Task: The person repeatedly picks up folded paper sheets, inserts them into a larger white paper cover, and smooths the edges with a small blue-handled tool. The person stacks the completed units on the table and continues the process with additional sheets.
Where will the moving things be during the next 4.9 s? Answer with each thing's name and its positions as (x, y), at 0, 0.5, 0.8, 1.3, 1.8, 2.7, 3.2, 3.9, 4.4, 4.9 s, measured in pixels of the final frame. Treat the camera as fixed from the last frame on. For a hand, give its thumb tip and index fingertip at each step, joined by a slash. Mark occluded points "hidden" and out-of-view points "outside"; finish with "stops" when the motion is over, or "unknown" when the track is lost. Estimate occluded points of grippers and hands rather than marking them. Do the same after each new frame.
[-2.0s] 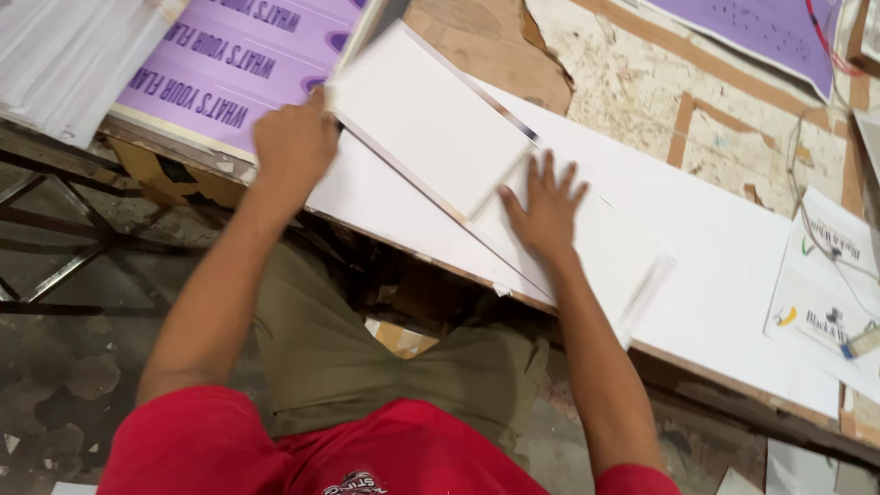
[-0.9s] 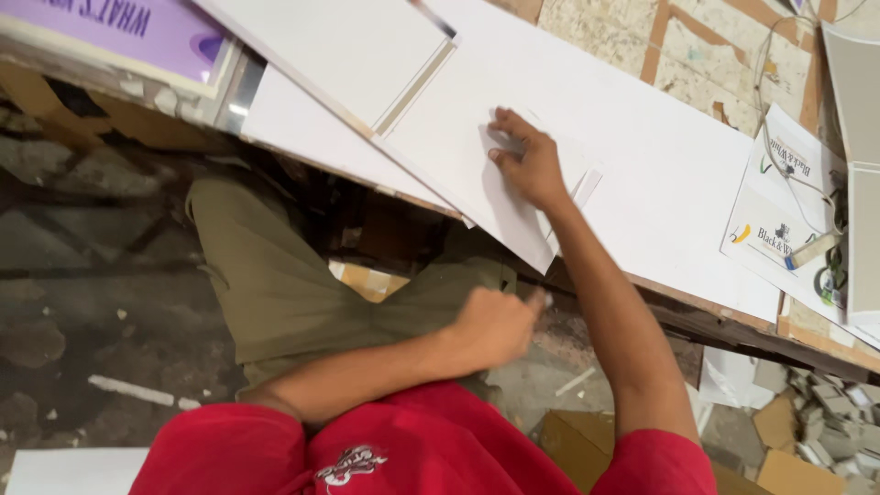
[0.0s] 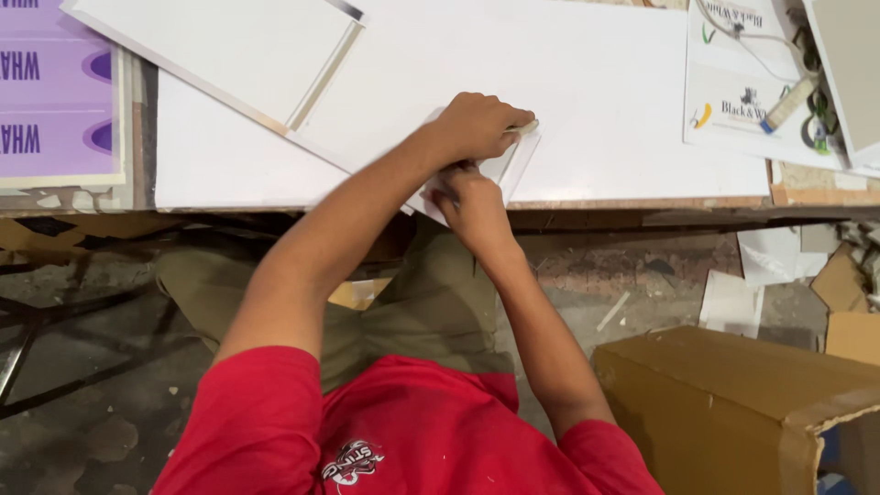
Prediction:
white folding cover with printed outside: (327, 76) (335, 84) (327, 85) (338, 94) (323, 89) (309, 82) (304, 77) (306, 46) (317, 40) (329, 25)
blue-handled flat smoothing tool: (514, 129) (475, 98) (496, 168) (494, 62) (494, 91) (468, 226) (522, 186) (488, 187) (427, 158) hidden
left hand: (512, 135)/(528, 116) (519, 112)/(532, 104) (540, 184)/(533, 176) (537, 66)/(560, 51) (519, 105)/(545, 98) (497, 262)/(504, 259) (523, 195)/(511, 169) (486, 186)/(484, 162) (418, 176)/(420, 153) (305, 93)/(298, 74)
right hand: (435, 195)/(437, 178) (459, 216)/(456, 179) (458, 214)/(456, 194) (460, 219)/(460, 190) (567, 119)/(574, 126) (518, 74)/(543, 77) (514, 62)/(534, 62) (443, 78)/(466, 32) (444, 111)/(464, 61) (441, 110)/(464, 61)

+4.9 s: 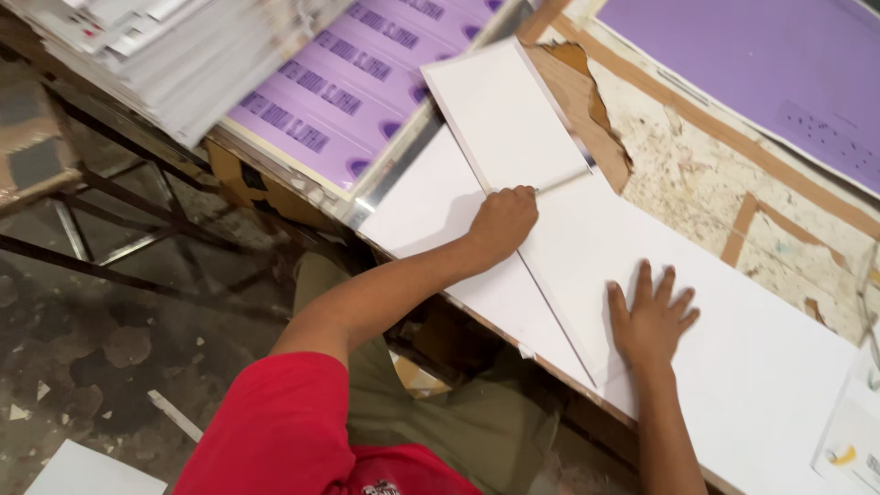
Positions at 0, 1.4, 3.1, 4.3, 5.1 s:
white folding cover with printed outside: (561, 183) (569, 230) outside outside outside
left hand: (513, 212)/(517, 199) (473, 229)/(458, 193) outside outside outside
right hand: (610, 287)/(647, 263) (684, 312)/(681, 314) (554, 373)/(541, 358) (506, 361)/(494, 353) (503, 364)/(491, 357)

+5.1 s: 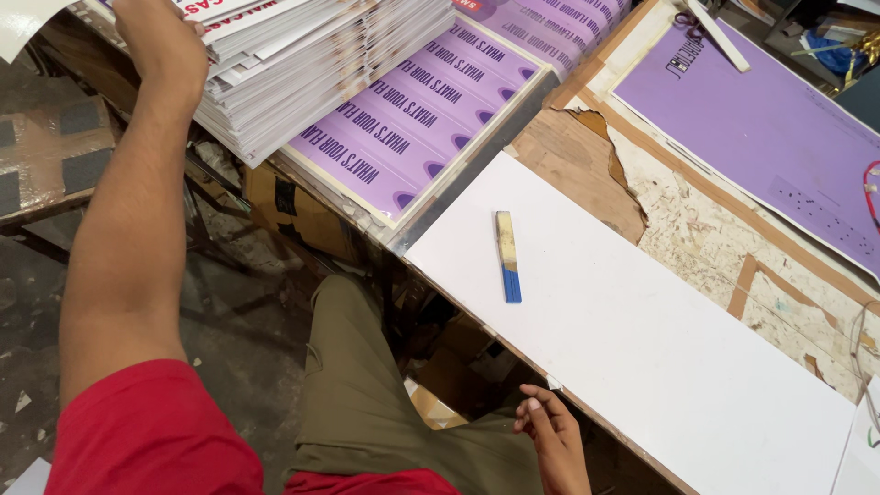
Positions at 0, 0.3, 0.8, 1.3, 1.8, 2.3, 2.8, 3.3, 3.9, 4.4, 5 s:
white folding cover with printed outside: (206, 7) (204, 10) outside stops
left hand: (167, 13)/(177, 25) (176, 34)/(188, 40) (406, 90)/(407, 93) (526, 140)/(524, 141) (528, 123)/(522, 131) (531, 128)/(526, 135) (534, 133)/(529, 138) stops
right hand: (533, 398)/(520, 391) (545, 402)/(531, 393) (640, 253)/(627, 251) (628, 210)/(631, 207) (629, 211)/(629, 212) (623, 215)/(622, 218) (623, 220)/(623, 221) (620, 216)/(619, 216) (617, 216)/(616, 217) stops

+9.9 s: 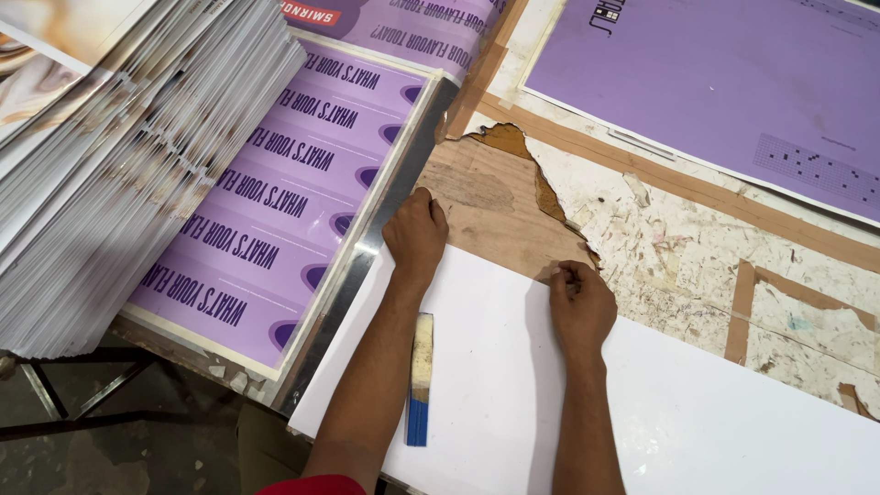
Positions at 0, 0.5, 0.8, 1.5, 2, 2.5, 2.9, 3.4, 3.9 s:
white folding cover with Walcast print: hidden hidden hidden hidden hidden (537, 108) (535, 240) (505, 247) (664, 413)
left hand: (435, 201)/(429, 212) (435, 201)/(429, 212) (435, 202)/(430, 212) (434, 203)/(430, 213) (433, 202)/(428, 212) (432, 201)/(426, 205) (430, 195)/(426, 201) (434, 188)/(411, 163) (397, 228)/(406, 222)
right hand: (557, 272)/(562, 267) (557, 274)/(562, 269) (557, 275)/(562, 269) (556, 275)/(561, 270) (558, 273)/(562, 268) (641, 270)/(592, 248) (659, 285)/(617, 257) (576, 309)/(557, 290) outside

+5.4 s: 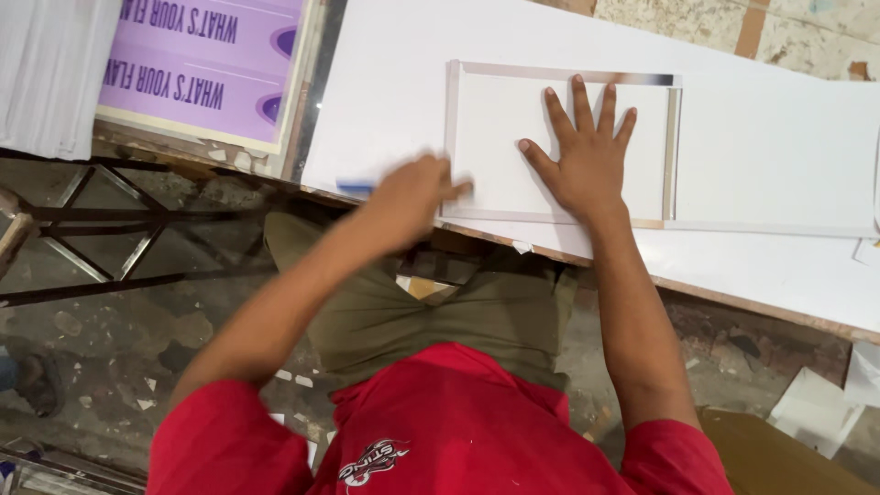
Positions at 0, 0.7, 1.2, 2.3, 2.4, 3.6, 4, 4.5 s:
blue-handled flat smoothing tool: (396, 188) (399, 9) (344, 47) outside outside (487, 40) (658, 132) (418, 99)
white folding cover with Walcast print: (671, 154) (645, 162) (570, 135) (558, 137) (562, 141) (456, 125) (454, 104) (458, 99)
left hand: (445, 198)/(468, 188) (394, 27)/outside (335, 81)/(329, 34) (397, 23)/outside outside (486, 76)/(480, 36) (667, 162)/(656, 133) (421, 153)/(423, 115)
right hand: (519, 147)/(549, 96) (488, 136)/(533, 79) (474, 108)/(496, 45) (556, 118)/(614, 72) (559, 116)/(616, 72) (634, 188)/(699, 166) (674, 187)/(695, 159) (641, 184)/(676, 150)

